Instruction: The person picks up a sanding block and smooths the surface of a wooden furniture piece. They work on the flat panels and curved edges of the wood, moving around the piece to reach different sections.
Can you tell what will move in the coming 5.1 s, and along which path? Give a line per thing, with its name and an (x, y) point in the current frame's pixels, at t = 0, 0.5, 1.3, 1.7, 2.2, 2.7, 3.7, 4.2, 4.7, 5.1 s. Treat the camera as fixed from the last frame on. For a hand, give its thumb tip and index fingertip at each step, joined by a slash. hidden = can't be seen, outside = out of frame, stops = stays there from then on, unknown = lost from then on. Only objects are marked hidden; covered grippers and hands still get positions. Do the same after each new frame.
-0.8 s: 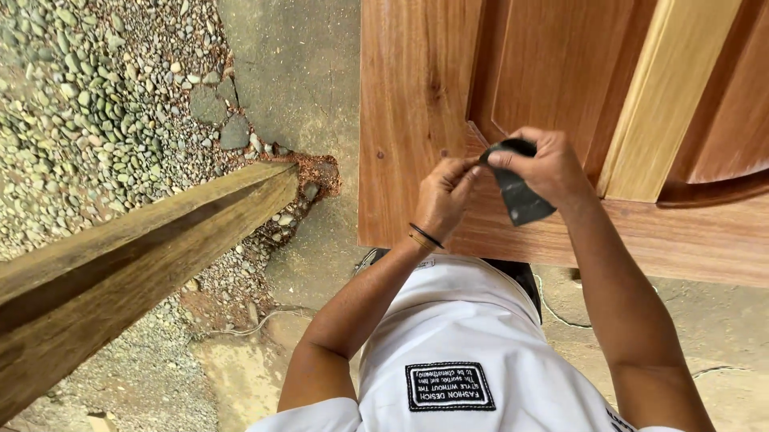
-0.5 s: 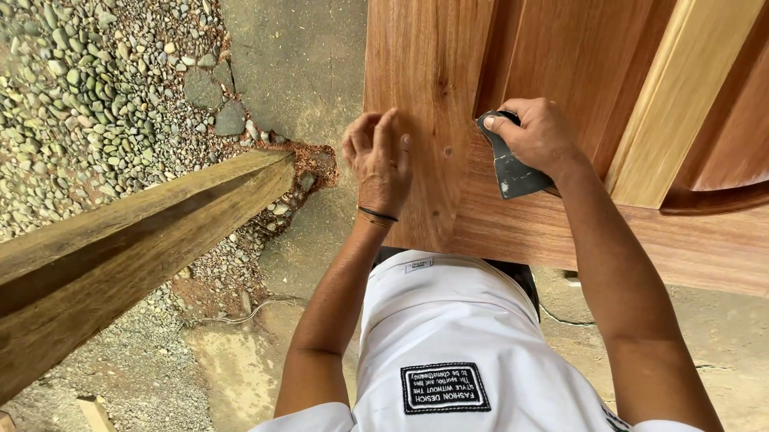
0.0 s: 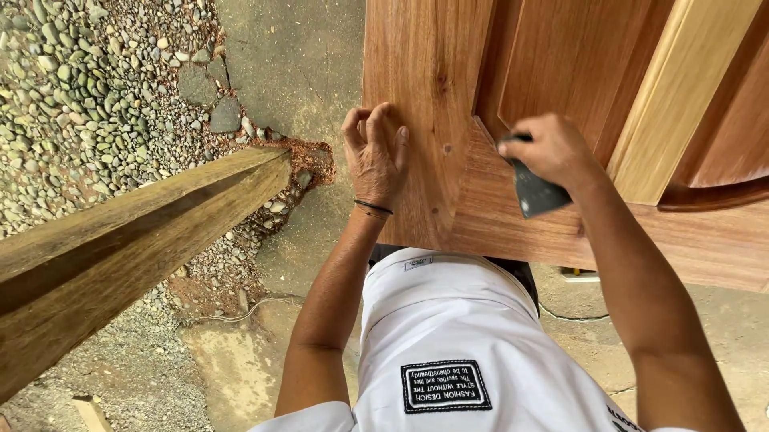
dark folded sandpaper: (536, 180) (520, 173) (520, 172) (542, 192) (499, 182) (539, 188) (518, 167) (528, 178) (517, 170) (516, 168)
left hand: (404, 129)/(387, 105) (403, 131)/(385, 107) (404, 131)/(387, 107) (405, 129)/(389, 106) (500, 176)/(493, 138) (505, 193)/(488, 141) (441, 163)/(408, 140) stops
right hand: (504, 156)/(512, 152) (495, 142)/(504, 142) (494, 145)/(506, 145) (509, 165)/(514, 157) (487, 181)/(482, 184) (537, 208)/(532, 179) (512, 187)/(514, 153) (525, 195)/(522, 166) (508, 186)/(513, 153) (509, 184)/(511, 153)

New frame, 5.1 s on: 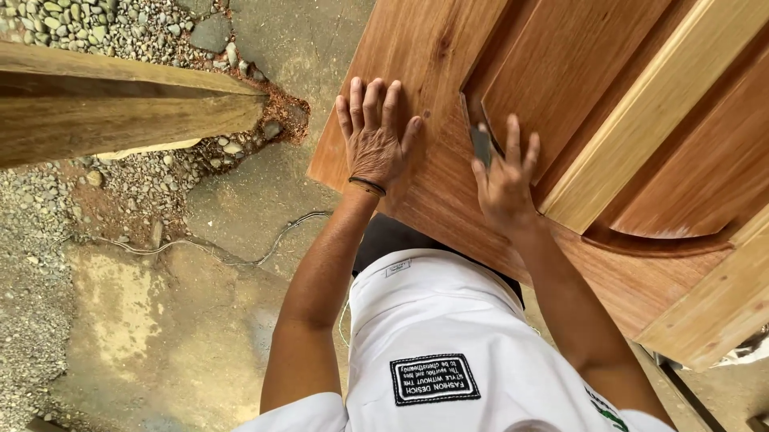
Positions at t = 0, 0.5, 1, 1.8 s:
dark folded sandpaper: (484, 144) (471, 108) (479, 138) (499, 152)
right hand: (473, 159)/(485, 128) (467, 124)/(469, 98) (476, 160)/(482, 130) (486, 150)/(508, 148)

